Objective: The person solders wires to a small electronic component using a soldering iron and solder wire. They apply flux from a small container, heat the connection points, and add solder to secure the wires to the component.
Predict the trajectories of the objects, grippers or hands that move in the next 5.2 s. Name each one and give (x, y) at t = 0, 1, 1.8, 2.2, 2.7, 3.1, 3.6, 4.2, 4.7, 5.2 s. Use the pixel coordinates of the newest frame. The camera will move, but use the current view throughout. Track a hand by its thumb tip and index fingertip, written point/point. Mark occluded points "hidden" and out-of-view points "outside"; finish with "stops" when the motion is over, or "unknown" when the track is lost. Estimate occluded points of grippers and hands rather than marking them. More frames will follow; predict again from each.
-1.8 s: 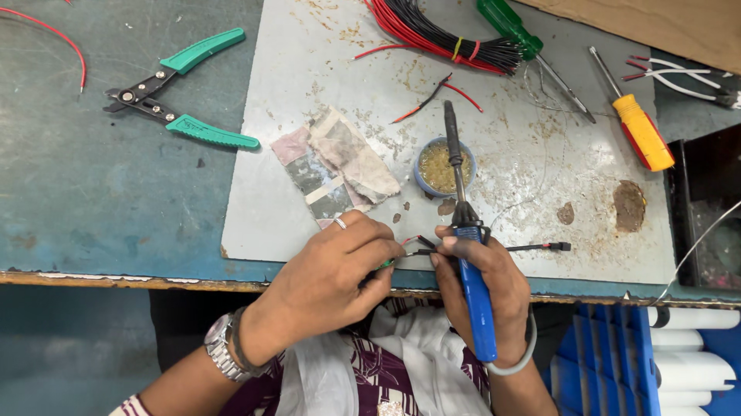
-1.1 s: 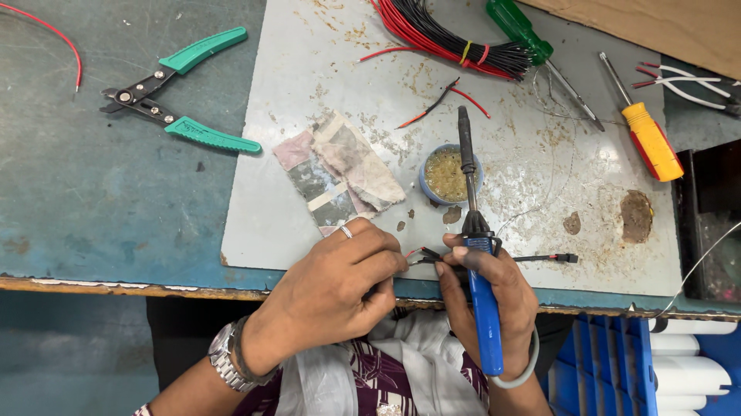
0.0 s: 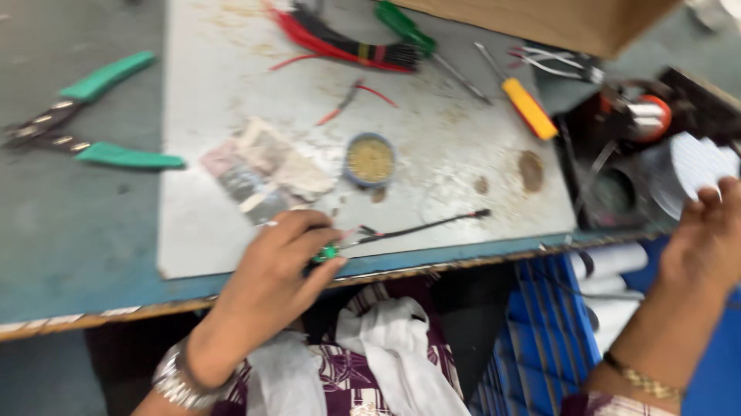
small green circuit board with attached wires: (328, 253) (303, 335) (316, 339) (324, 342) (331, 341) (329, 345) (326, 323) (325, 320) (331, 344) (328, 362)
left hand: (339, 265)/(335, 236) (335, 356)/(355, 310) (364, 313)/(371, 332) (364, 309)/(377, 333) (364, 340)/(357, 339) (351, 312)/(364, 332) (329, 349)/(331, 309) (316, 318)/(335, 306) (323, 350)/(340, 335) (324, 379)/(338, 354)
right hand: outside/(731, 190) (414, 311)/(399, 297) (408, 297)/(395, 285) (411, 295)/(401, 282) (409, 303)/(399, 291) (410, 299)/(402, 286) (427, 287)/(422, 274) (428, 300)/(423, 288) (422, 328)/(423, 323) (396, 372)/(385, 362)

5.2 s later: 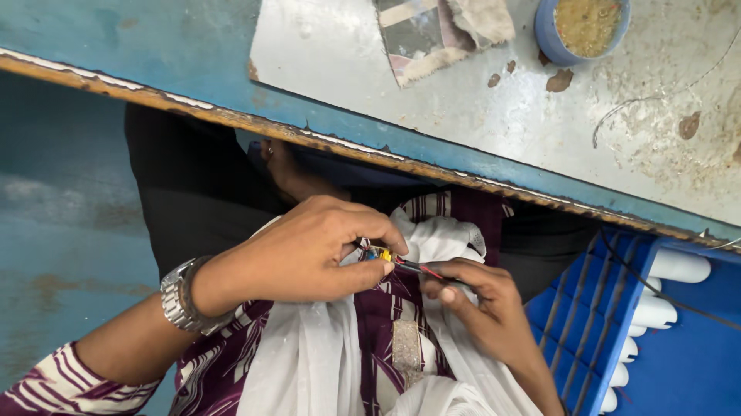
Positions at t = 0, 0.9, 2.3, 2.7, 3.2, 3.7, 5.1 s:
small green circuit board with attached wires: (377, 254) (374, 271) (372, 263) (362, 250) (391, 248) (429, 256) (440, 269)
left hand: (379, 272)/(397, 253) (378, 284)/(395, 268) (375, 275)/(388, 258) (366, 261)/(380, 242) (364, 243)/(380, 224) (399, 236)/(403, 223) (422, 230)/(414, 221)
right hand: (438, 289)/(427, 275) (427, 278)/(418, 269) (407, 273)/(416, 229) (424, 280)/(431, 242) (485, 279)/(475, 275) (504, 307)/(499, 300) (469, 304)/(460, 270)

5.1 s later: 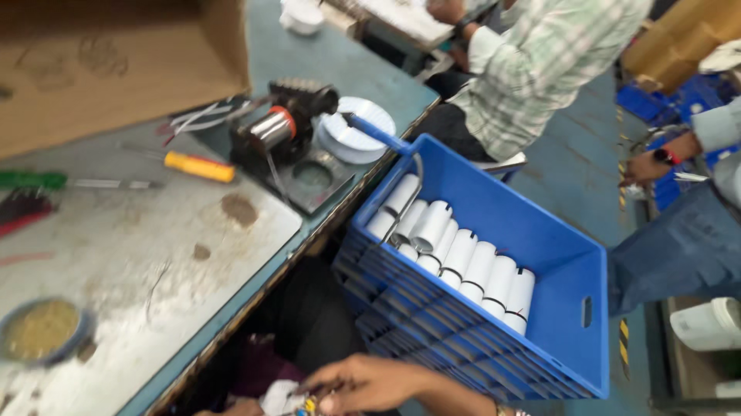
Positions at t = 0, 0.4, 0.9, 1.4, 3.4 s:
small green circuit board with attached wires: (307, 406) (296, 393) (298, 319) (310, 290) hidden
left hand: (275, 402)/(266, 405) (288, 374)/(276, 374) unknown
right hand: (323, 406)/(299, 396) (315, 392)/(325, 407) (299, 303)/(296, 337) (321, 273)/(311, 309) unknown

